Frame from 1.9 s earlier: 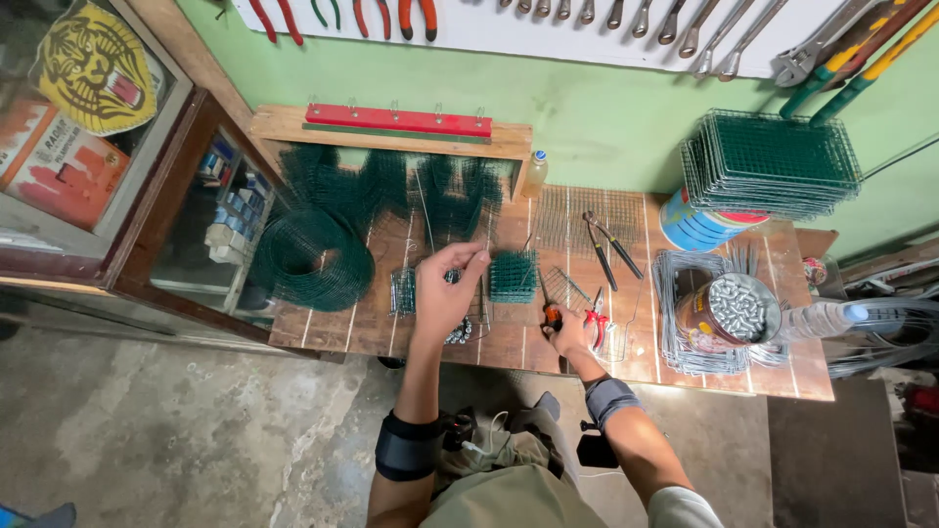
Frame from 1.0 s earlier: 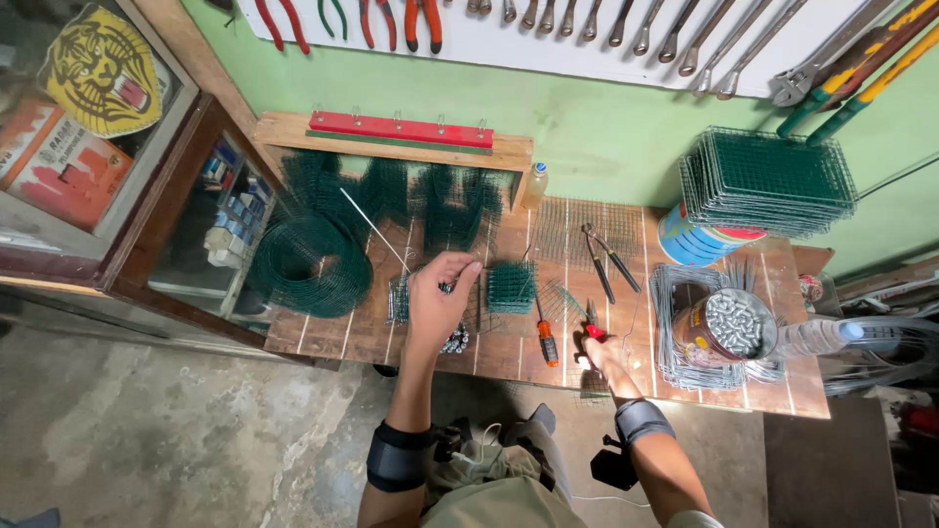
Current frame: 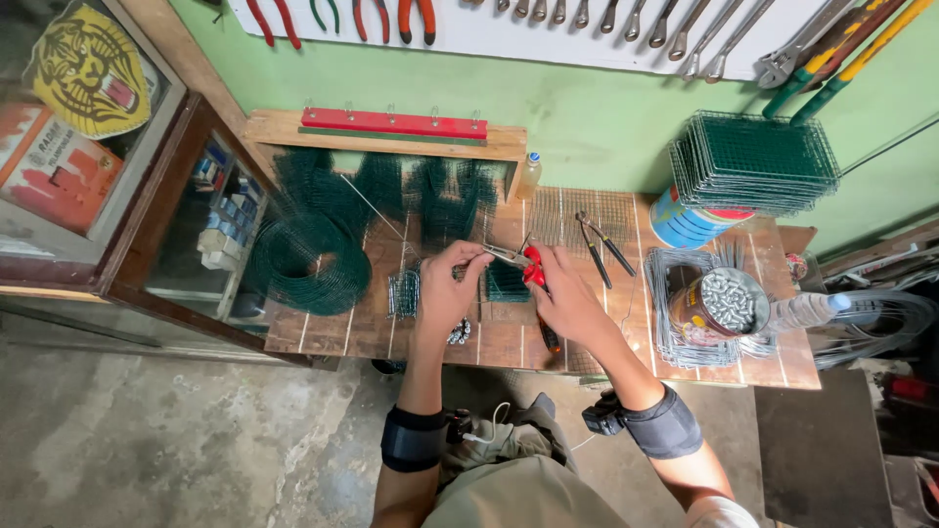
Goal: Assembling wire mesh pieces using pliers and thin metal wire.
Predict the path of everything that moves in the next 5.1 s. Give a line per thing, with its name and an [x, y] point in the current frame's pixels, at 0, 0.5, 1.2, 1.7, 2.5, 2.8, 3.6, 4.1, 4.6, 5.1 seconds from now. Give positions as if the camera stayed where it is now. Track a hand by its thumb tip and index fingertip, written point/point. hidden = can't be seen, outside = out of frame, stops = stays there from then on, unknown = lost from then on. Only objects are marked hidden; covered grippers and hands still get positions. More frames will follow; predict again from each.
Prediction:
red-handled needle-nose pliers: [528, 263] [521, 275] [532, 278] [549, 276] [624, 297] [614, 321] [608, 335] stops
orange and black screwdriver: [547, 330] [547, 330] [547, 330] [547, 330] [547, 330] [547, 330] [536, 309] [561, 293] [539, 264] [516, 287]
long bent metal wire piece: [417, 252] [420, 256] [425, 261] [429, 260] [449, 249] [451, 237] [463, 237] stops
left hand: [489, 256]/[484, 251] [487, 258]/[483, 253] [490, 268]/[491, 264] [495, 272]/[495, 271] [487, 260]/[488, 256] [470, 257]/[473, 251] [462, 254]/[463, 245] [466, 257]/[470, 234] [475, 257]/[479, 230] [475, 262]/[480, 236]
right hand: [532, 286]/[534, 242] [520, 287]/[527, 252] [531, 276]/[537, 273] [536, 281]/[540, 277] [614, 311]/[610, 312] [599, 334]/[609, 334] [523, 333]/[539, 307] [573, 310]/[566, 307] [564, 305]/[543, 286] [567, 305]/[541, 290]

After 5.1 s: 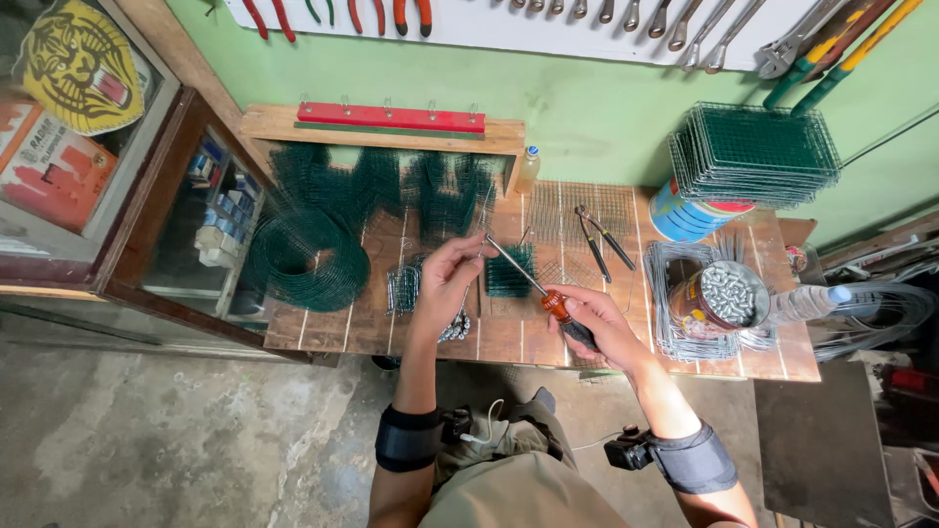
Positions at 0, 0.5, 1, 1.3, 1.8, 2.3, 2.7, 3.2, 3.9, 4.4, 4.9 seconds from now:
orange and black screwdriver: [552, 301] [537, 299] [545, 295] [553, 293] [561, 287] [584, 297] [590, 290] [592, 278] [582, 263] [574, 264] [534, 249]
long bent metal wire piece: [471, 239] [460, 243] [461, 247] [461, 247] [456, 248] [473, 253] [472, 254] [465, 254] [457, 251] [444, 260] [438, 260]
left hand: [478, 261]/[483, 235] [471, 264]/[481, 257] [475, 266]/[480, 251] [480, 265]/[483, 253] [482, 263]/[484, 256] [494, 271]/[507, 263] [505, 276]/[509, 275] [504, 278]/[501, 281] [498, 264]/[499, 265] [501, 275]/[502, 268] [494, 263]/[497, 253]
right hand: [572, 304]/[545, 288] [568, 312]/[540, 282] [570, 298]/[542, 278] [571, 298]/[545, 279] [565, 299]/[550, 277] [588, 305]/[554, 282] [595, 295]/[560, 279] [588, 287]/[560, 266] [568, 278]/[549, 242] [573, 273]/[548, 249] [547, 263]/[535, 234]

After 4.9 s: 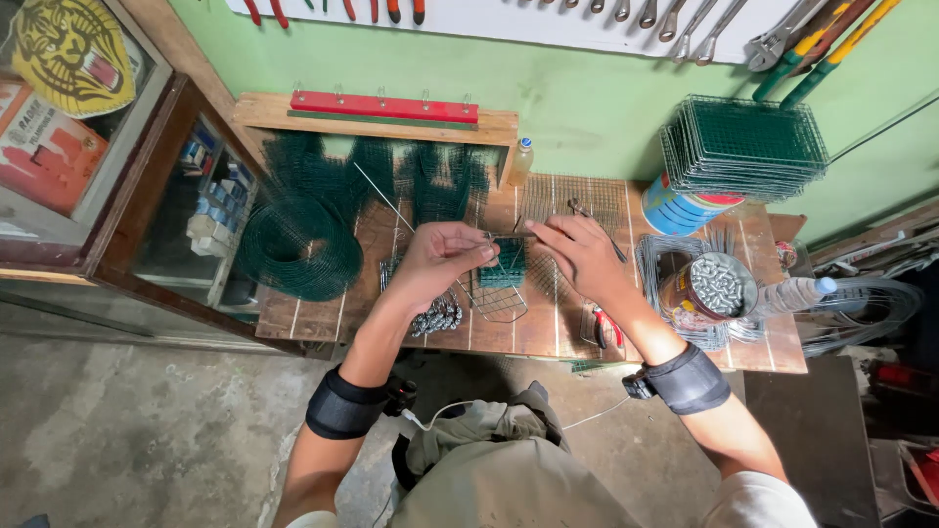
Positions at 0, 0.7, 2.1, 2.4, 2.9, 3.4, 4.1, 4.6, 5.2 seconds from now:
red-handled needle-nose pliers: [605, 320] [605, 320] [605, 320] [605, 320] [605, 320] [628, 290] [639, 291] [655, 243] [680, 218]
orange and black screwdriver: [525, 235] [530, 223] [708, 195] [676, 212] [578, 289] [586, 296] stops
long bent metal wire piece: [431, 249] [441, 246] [541, 197] [523, 205] [511, 209] [508, 206] [500, 209] [512, 210] [520, 214]
left hand: [487, 253]/[490, 243] [497, 242]/[497, 232] [578, 227]/[575, 212] [548, 235]/[548, 209] [536, 236]/[540, 217] [544, 240]/[537, 211] [536, 243]/[530, 215] [545, 243]/[543, 216] [552, 249]/[550, 220]
right hand: [540, 253]/[528, 224] [535, 228]/[532, 206] [597, 206]/[589, 210] [595, 212]/[584, 206] [555, 309]/[563, 284] [585, 303]/[602, 295] [612, 306]/[610, 301] [607, 273]/[597, 250] [600, 260]/[590, 232]

